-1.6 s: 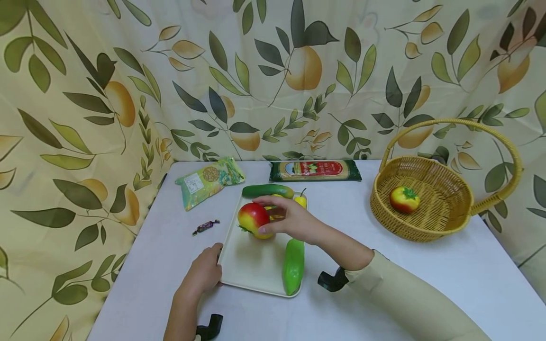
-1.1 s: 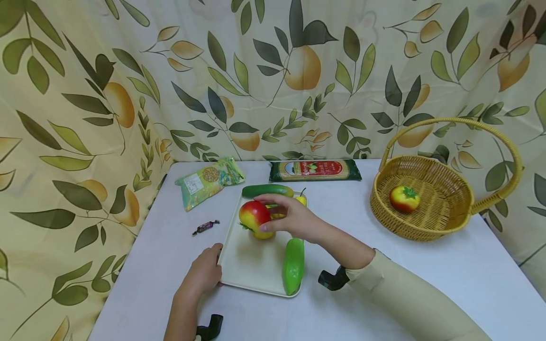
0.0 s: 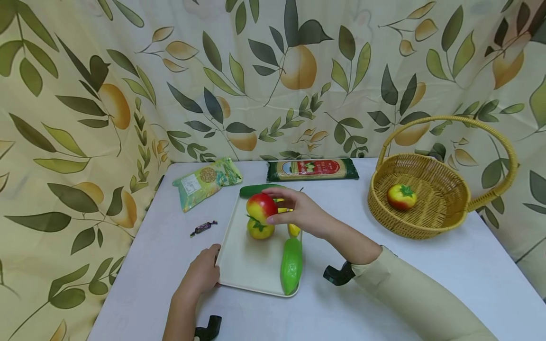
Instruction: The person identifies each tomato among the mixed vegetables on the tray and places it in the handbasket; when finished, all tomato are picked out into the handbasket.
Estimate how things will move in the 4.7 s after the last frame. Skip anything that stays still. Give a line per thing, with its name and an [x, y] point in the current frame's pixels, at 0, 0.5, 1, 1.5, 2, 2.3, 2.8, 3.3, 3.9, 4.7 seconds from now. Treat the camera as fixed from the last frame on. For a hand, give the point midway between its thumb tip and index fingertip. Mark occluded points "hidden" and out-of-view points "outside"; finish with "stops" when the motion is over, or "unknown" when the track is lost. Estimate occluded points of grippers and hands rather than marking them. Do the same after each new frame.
red and yellow tomato: [261, 208] [266, 203] [270, 198] [275, 193] [280, 189] [285, 186] [293, 181] [302, 175] [311, 173] [326, 169]
right hand: [274, 205] [279, 199] [284, 194] [288, 189] [295, 185] [300, 183] [307, 179] [316, 175] [327, 171] [340, 168]

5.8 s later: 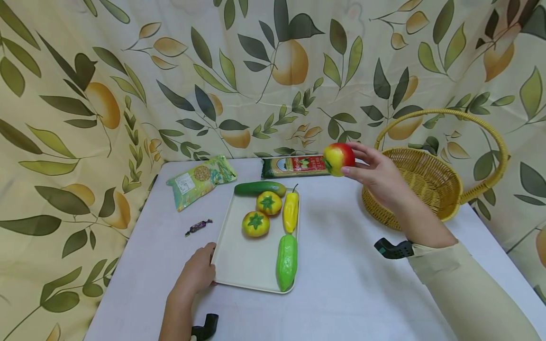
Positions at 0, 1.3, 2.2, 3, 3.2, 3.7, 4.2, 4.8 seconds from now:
red and yellow tomato: [339, 158] [358, 156] [370, 157] [381, 157] [383, 157] [394, 159] [401, 159] [411, 160]
right hand: [352, 156] [373, 154] [385, 155] [394, 156] [397, 156] [408, 156] [414, 155] [424, 156]

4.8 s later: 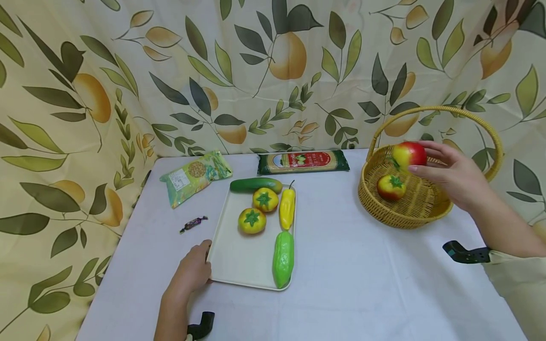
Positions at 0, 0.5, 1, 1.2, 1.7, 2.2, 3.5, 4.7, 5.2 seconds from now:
red and yellow tomato: [409, 157] [412, 159] [414, 166] [413, 169] [413, 176] [415, 182] [416, 196] [414, 202] [413, 207]
right hand: [421, 153] [423, 156] [423, 162] [424, 167] [422, 174] [424, 180] [424, 195] [423, 198] [425, 190]

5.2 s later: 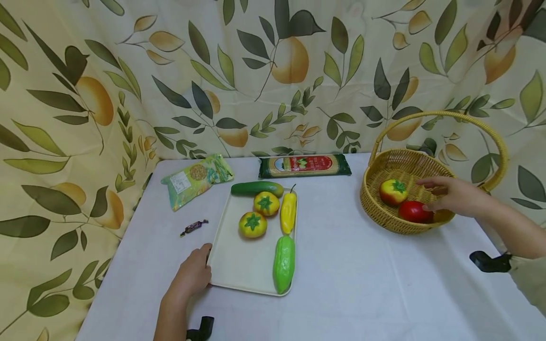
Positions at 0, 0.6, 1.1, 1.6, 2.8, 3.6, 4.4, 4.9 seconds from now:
right hand: [428, 196] [421, 184] [416, 174] [405, 167] [373, 159] [354, 162] [333, 168] [320, 172]

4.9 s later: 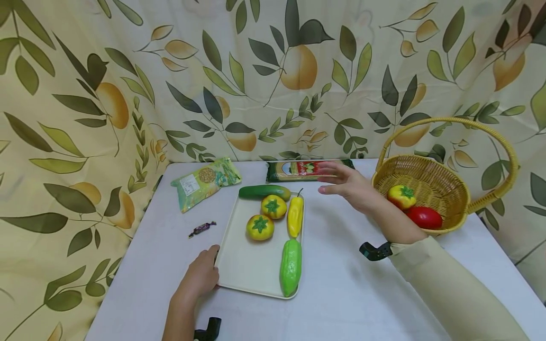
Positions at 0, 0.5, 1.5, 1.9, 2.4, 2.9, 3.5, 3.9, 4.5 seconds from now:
right hand: [328, 176] [317, 180] [297, 191] [290, 198] [279, 209] [270, 222] [261, 230] stops

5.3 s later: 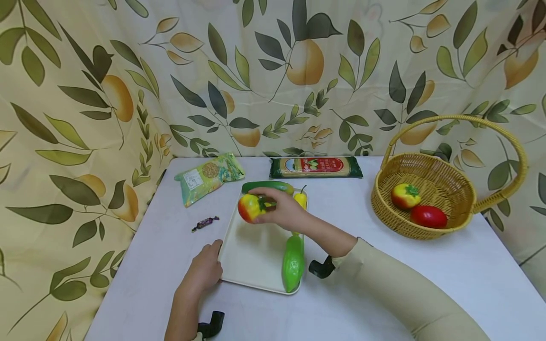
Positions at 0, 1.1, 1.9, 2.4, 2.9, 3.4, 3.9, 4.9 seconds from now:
yellow and red tomato with green stem: [252, 207] [253, 196] [261, 187] [267, 182] [274, 179] [280, 176] [285, 172] [304, 163]
right hand: [261, 206] [264, 193] [274, 183] [281, 178] [288, 175] [294, 172] [300, 168] [320, 160]

